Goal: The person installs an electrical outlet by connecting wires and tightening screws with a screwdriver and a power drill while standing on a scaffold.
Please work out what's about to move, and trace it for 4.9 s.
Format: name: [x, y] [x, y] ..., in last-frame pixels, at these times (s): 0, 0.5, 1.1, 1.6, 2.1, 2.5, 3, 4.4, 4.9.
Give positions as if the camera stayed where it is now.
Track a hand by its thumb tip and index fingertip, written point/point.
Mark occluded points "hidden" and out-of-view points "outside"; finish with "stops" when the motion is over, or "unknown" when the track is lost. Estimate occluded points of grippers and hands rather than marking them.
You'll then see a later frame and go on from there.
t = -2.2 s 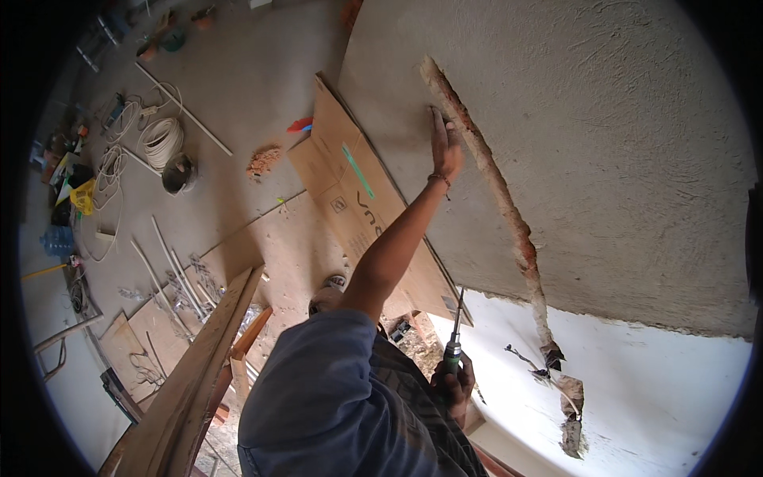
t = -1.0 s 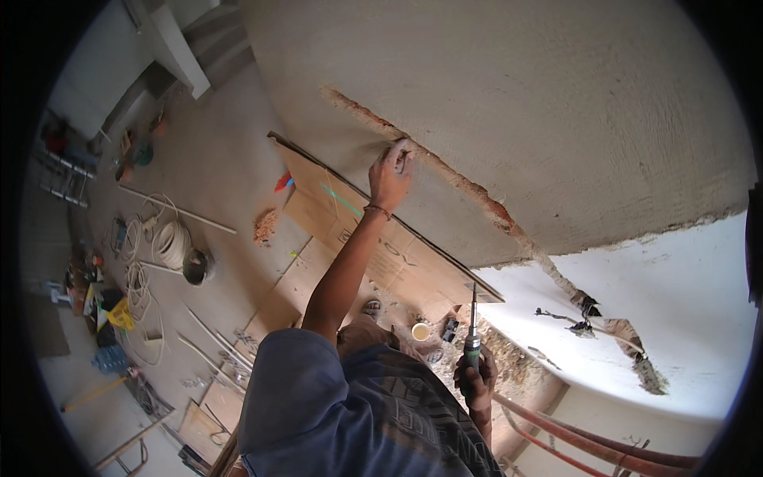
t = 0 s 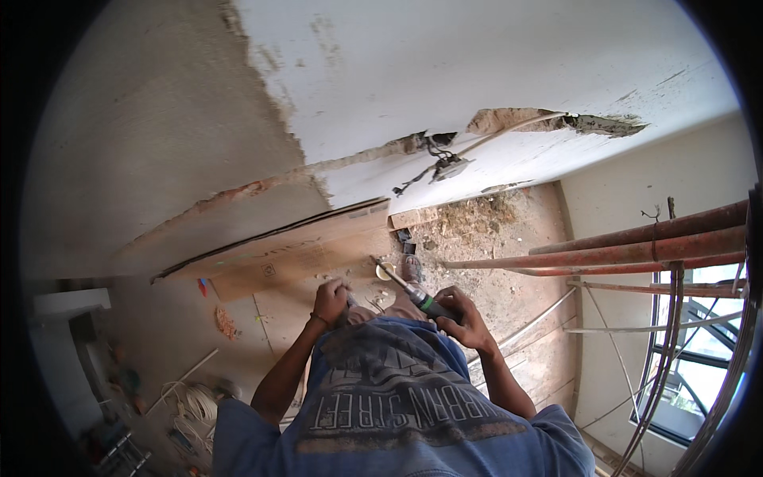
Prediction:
green and black screwdriver: [420, 298] [549, 236] [521, 214] [519, 212] [516, 211] [524, 200] [527, 194] [484, 189] [478, 186]
white electrical outlet module: [449, 168] [449, 168] [444, 174] [439, 175] [437, 174] [429, 178] [424, 174] stops
left hand: [346, 286]/[349, 281] [410, 179]/[458, 180] [405, 174]/[444, 163] [400, 169]/[432, 162] [396, 170]/[433, 163] [385, 171]/[420, 166] [387, 167]/[417, 164] stops
right hand: [442, 321]/[440, 296] [558, 264]/[552, 243] [540, 237]/[528, 218] [538, 236]/[529, 216] [536, 239]/[533, 216] [546, 231]/[543, 207] [553, 227]/[551, 204] [502, 218]/[515, 198] [497, 215]/[508, 195]

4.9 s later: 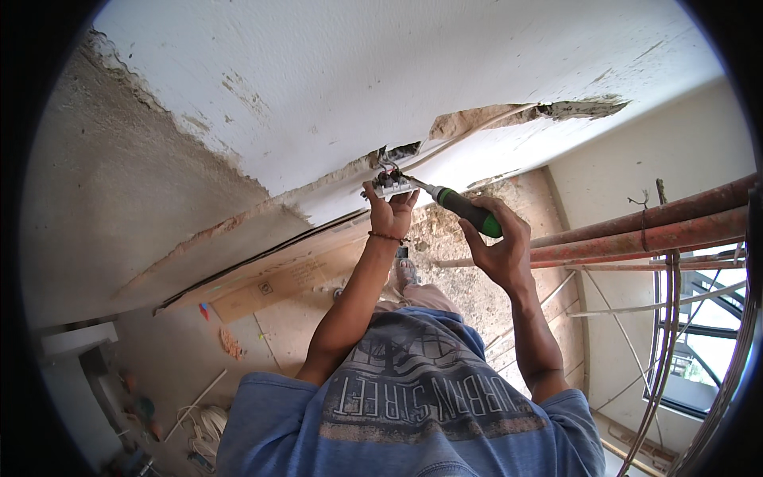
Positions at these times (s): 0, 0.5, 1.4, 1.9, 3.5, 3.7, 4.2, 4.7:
green and black screwdriver: [444, 196] [440, 187] [447, 180] [444, 185] [441, 194] [438, 192] [422, 191] [432, 186]
right hand: [467, 222]/[476, 200] [459, 216]/[469, 190] [471, 206]/[471, 179] [466, 210]/[460, 182] [463, 217]/[473, 196] [461, 210]/[476, 191] [447, 214]/[437, 196] [464, 200]/[458, 174]

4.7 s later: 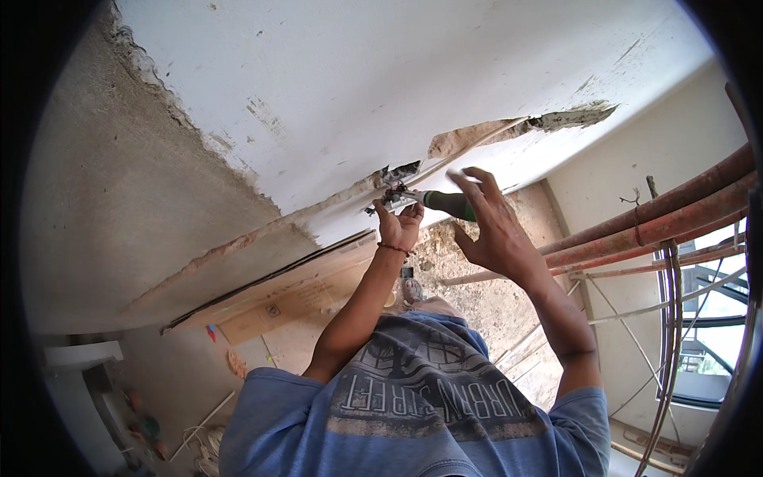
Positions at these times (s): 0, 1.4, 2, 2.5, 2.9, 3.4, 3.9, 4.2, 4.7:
green and black screwdriver: [432, 199] [476, 188] [445, 205] [439, 207] [431, 206] [424, 214] stops
right hand: [461, 211]/[454, 187] [515, 194]/[521, 181] [467, 233]/[468, 214] [462, 235]/[458, 217] [451, 232]/[446, 215] [444, 243]/[441, 220] [435, 243]/[441, 221] [434, 240]/[431, 220] [434, 235]/[440, 220]

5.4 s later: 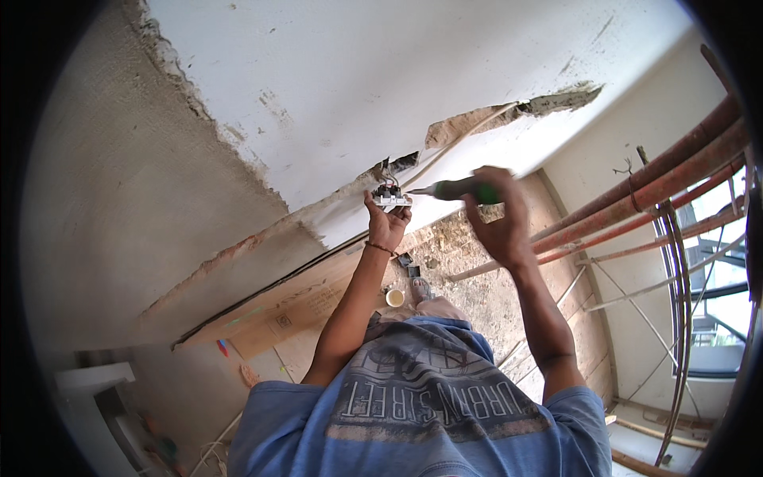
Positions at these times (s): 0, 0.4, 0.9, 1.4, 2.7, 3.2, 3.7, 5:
green and black screwdriver: [446, 190] [471, 209] [435, 211] [432, 213] [535, 211] [486, 192] [441, 211] [446, 209]
white electrical outlet module: [391, 198] [386, 199] [380, 202] [380, 202] [374, 209] [375, 207] [376, 205] [385, 204]
right hand: [470, 198]/[479, 175] [429, 173]/[432, 172] [389, 179]/[395, 186] [389, 177]/[396, 184] [560, 168]/[560, 159] [512, 194]/[523, 183] [450, 230]/[463, 220] [461, 220]/[478, 209]

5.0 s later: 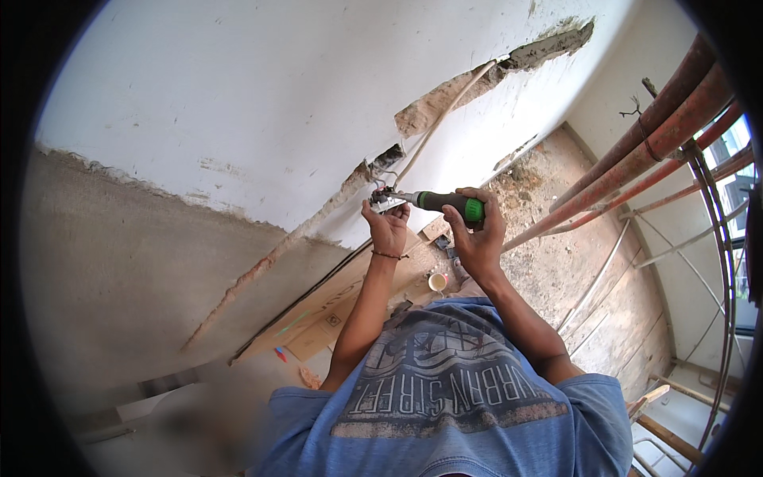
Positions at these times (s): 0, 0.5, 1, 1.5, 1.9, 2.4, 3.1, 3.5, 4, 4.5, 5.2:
green and black screwdriver: [427, 200] [429, 201] [428, 195] [429, 193] [443, 196] [432, 203] [434, 199] [428, 207] [427, 205] [420, 225] [420, 261]
white electrical outlet module: [385, 200] [385, 200] [385, 200] [383, 200] [387, 202] [385, 202] [385, 201] [385, 204] [383, 203] [393, 243] [373, 287]
left hand: [363, 199]/[382, 190] [364, 199]/[383, 188] [363, 200]/[381, 188] [360, 200]/[381, 188] [362, 201]/[381, 190] [360, 201]/[381, 190] [361, 202]/[383, 190] [359, 202]/[381, 190] [359, 203]/[380, 192] [369, 237]/[385, 231] [352, 293]/[364, 281]
right hand: [446, 209]/[463, 192] [449, 210]/[466, 195] [447, 196]/[463, 185] [451, 208]/[453, 182] [465, 218]/[468, 200] [450, 221]/[454, 203] [450, 222]/[455, 205] [446, 230]/[451, 213] [446, 224]/[454, 208] [436, 239]/[428, 223] [443, 255]/[438, 249]

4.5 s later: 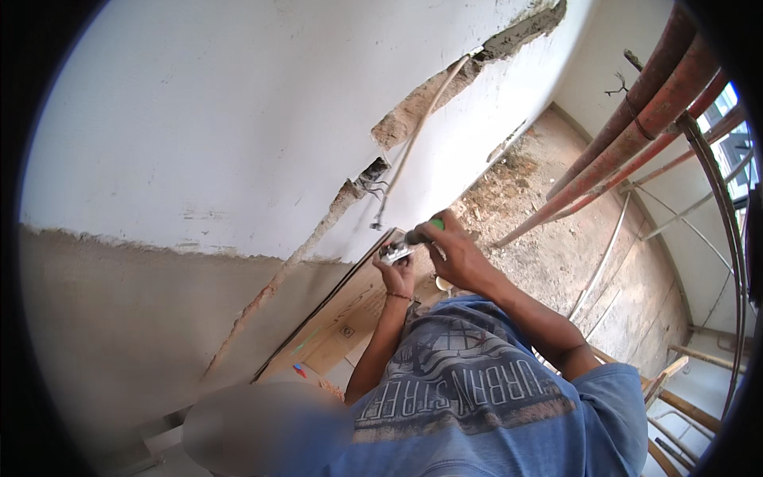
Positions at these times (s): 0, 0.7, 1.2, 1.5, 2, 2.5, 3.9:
green and black screwdriver: [416, 236] [421, 270] [475, 254] [456, 320] [479, 445] [496, 435] [501, 430]
white electrical outlet module: [395, 252] [380, 297] [401, 338] [413, 389] [462, 476] outside outside
left hand: [371, 248]/[386, 240] [360, 305]/[370, 292] [381, 356]/[383, 325] [399, 409]/[392, 381] outside outside outside
right hand: [434, 248]/[423, 233] [443, 263]/[438, 256] [490, 285]/[482, 283] [475, 333]/[465, 326] [505, 419]/[482, 436] [513, 404]/[494, 426] [524, 408]/[492, 413]

